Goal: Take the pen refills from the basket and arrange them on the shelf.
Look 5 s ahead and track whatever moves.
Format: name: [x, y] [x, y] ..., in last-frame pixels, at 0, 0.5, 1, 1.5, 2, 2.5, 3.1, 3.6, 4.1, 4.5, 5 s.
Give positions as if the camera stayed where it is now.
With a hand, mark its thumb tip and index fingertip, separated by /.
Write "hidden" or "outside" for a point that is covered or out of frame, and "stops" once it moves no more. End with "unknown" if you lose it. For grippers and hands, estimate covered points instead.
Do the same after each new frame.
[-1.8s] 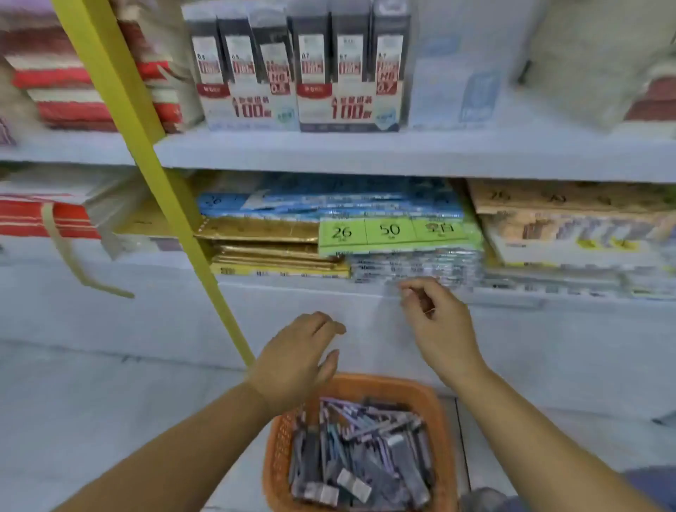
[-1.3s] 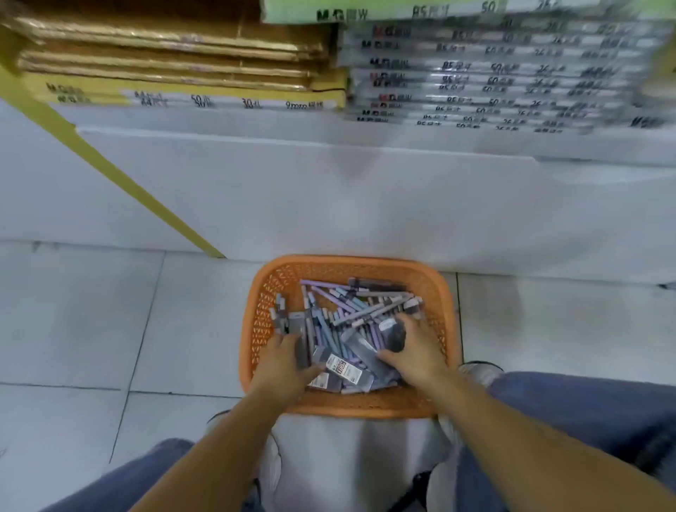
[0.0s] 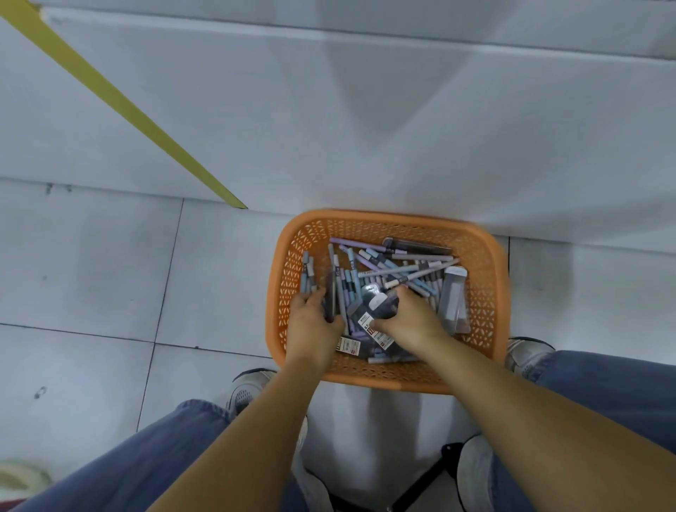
white-capped refill case: hidden [422, 292] outside hidden hidden hidden hidden hidden hidden hidden hidden
bunch of dark refill cases: [330, 296] [345, 273] hidden hidden hidden hidden hidden hidden hidden hidden hidden
left hand: [338, 312]/[323, 284] [349, 288]/[342, 287] unknown
right hand: [371, 321]/[386, 304] [387, 283]/[390, 264] unknown

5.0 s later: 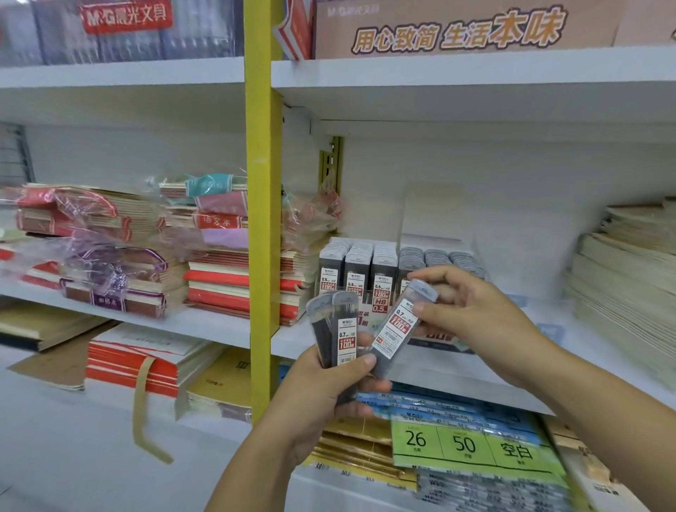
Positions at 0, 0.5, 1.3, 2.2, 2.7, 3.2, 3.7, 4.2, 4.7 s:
gray-capped refill case: [399, 326] [490, 258] [477, 280] hidden hidden hidden hidden hidden hidden
gray-capped refill case: hidden hidden [432, 345] [472, 298] [483, 299] stops
gray-capped refill case: hidden hidden hidden hidden [428, 343] [445, 358] [472, 262] [438, 291] [442, 302]
bunch of dark refill cases: [337, 340] [377, 333] [396, 344] [402, 345] [410, 351] [413, 349] [381, 332] [384, 327] [449, 273]
left hand: [373, 356]/[370, 338] [407, 351]/[401, 348] [431, 348]/[437, 335] [420, 344]/[425, 347] [439, 352]/[444, 363] [449, 380]/[445, 361] [386, 328]/[393, 333] [387, 329]/[395, 336] [421, 342]/[402, 305]
right hand: [410, 307]/[404, 283] [496, 240]/[506, 218] [428, 316]/[419, 287] [474, 281]/[474, 265] [430, 332]/[421, 303] [463, 329]/[453, 304] [490, 249]/[503, 232] [451, 278]/[446, 257] [468, 255]/[475, 235]

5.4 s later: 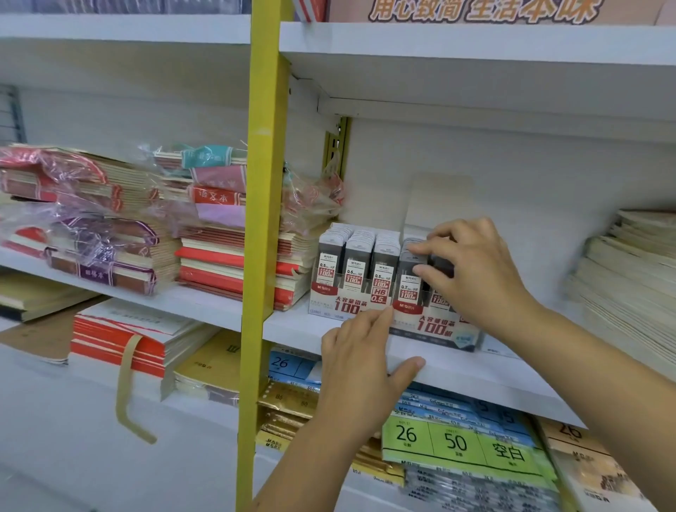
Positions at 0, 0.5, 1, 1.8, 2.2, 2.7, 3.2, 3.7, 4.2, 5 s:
handful of refill cases: hidden hidden outside outside outside outside outside outside outside [441, 506]
left hand: [421, 349]/[391, 295] outside/[349, 497] outside outside outside outside outside outside outside outside
right hand: [415, 263]/[409, 242] [435, 503]/[424, 491] outside outside outside outside outside outside outside [392, 473]/[386, 478]

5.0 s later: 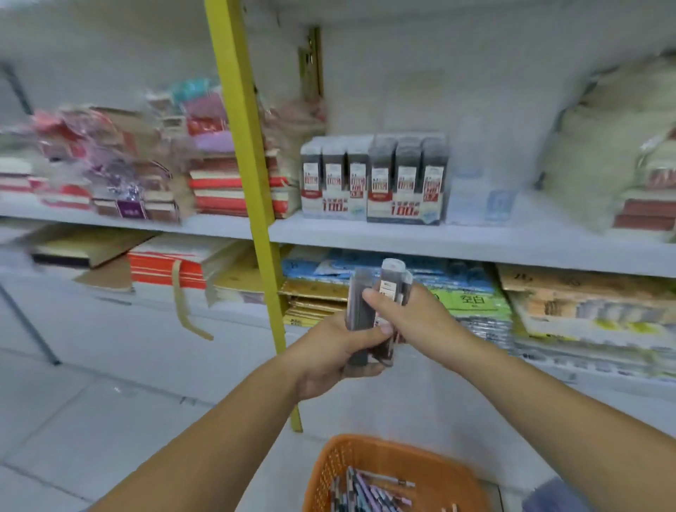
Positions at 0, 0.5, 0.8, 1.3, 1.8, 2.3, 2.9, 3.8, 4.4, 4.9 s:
white-capped refill case: [389, 306] [396, 247] [381, 201] [350, 150] [341, 131] hidden hidden hidden hidden hidden
white-capped refill case: hidden hidden [353, 222] [312, 198] [329, 194] [349, 125] [350, 155] [354, 163] stops
gray-capped refill case: hidden hidden hidden hidden hidden hidden [308, 202] [365, 203] [402, 132] [380, 125]
clear labeled refill case: [360, 317] [368, 252] [330, 219] [289, 193] [304, 191] [293, 187] [287, 196] [323, 215] [327, 205] [323, 206]
left hand: [394, 327]/[396, 327] [403, 258]/[411, 259] [354, 215]/[367, 220] [313, 192]/[313, 187] [331, 191]/[336, 190] [314, 201]/[322, 197] [308, 198]/[314, 189] [354, 234]/[354, 215] [337, 204]/[343, 212] [335, 199]/[344, 217]
right hand: [364, 292]/[361, 296] [397, 212]/[400, 195] [396, 176]/[396, 171] [347, 126]/[349, 113] [329, 166]/[320, 146] [352, 112]/[352, 97] [345, 136]/[346, 124] [372, 175]/[361, 157] [418, 118]/[428, 96] [383, 105]/[382, 84]

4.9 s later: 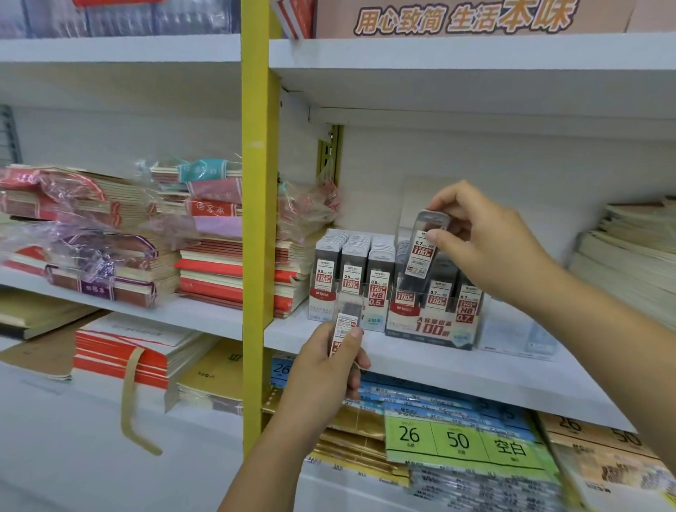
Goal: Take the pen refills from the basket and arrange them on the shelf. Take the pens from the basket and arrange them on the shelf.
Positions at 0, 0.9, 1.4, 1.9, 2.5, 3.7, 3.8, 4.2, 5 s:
gray-capped refill case: [423, 253] [407, 284] [410, 283] [410, 283] [410, 283] hidden hidden hidden hidden
clear labeled refill case: [343, 333] [357, 335] [410, 329] [436, 356] [455, 273] hidden hidden hidden hidden
left hand: [355, 323]/[364, 344] [365, 332]/[375, 334] [387, 362]/[382, 338] [396, 335]/[404, 309] [396, 280]/[403, 250] outside outside outside outside
right hand: [424, 231]/[429, 212] [414, 262]/[408, 244] [440, 300]/[437, 284] [435, 361]/[420, 288] [449, 275]/[450, 233] outside outside outside outside

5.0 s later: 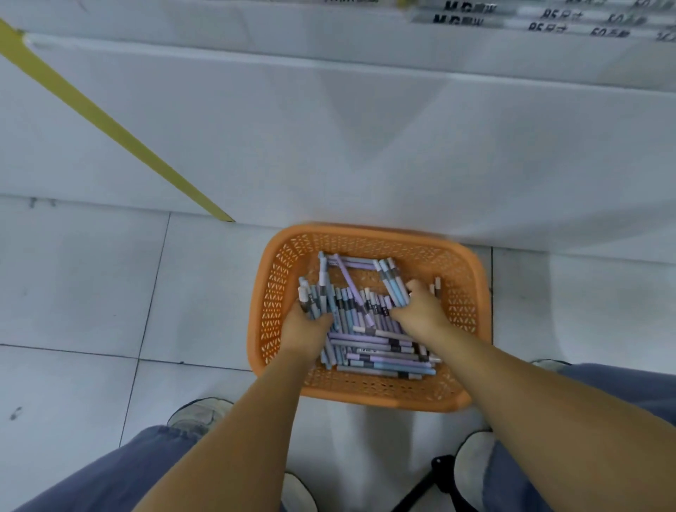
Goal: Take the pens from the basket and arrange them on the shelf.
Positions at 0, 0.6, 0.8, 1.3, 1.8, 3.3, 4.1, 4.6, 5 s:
bunch of pastel pens: [315, 306] [307, 309] [320, 319] hidden hidden hidden hidden hidden hidden
small bunch of blue and gray pens: [394, 285] [401, 274] [410, 263] hidden hidden hidden hidden hidden hidden
left hand: [328, 312]/[318, 297] [325, 296]/[321, 318] [357, 285]/[365, 296] unknown
right hand: [392, 307]/[398, 294] [399, 283]/[391, 280] [396, 253]/[388, 254] unknown

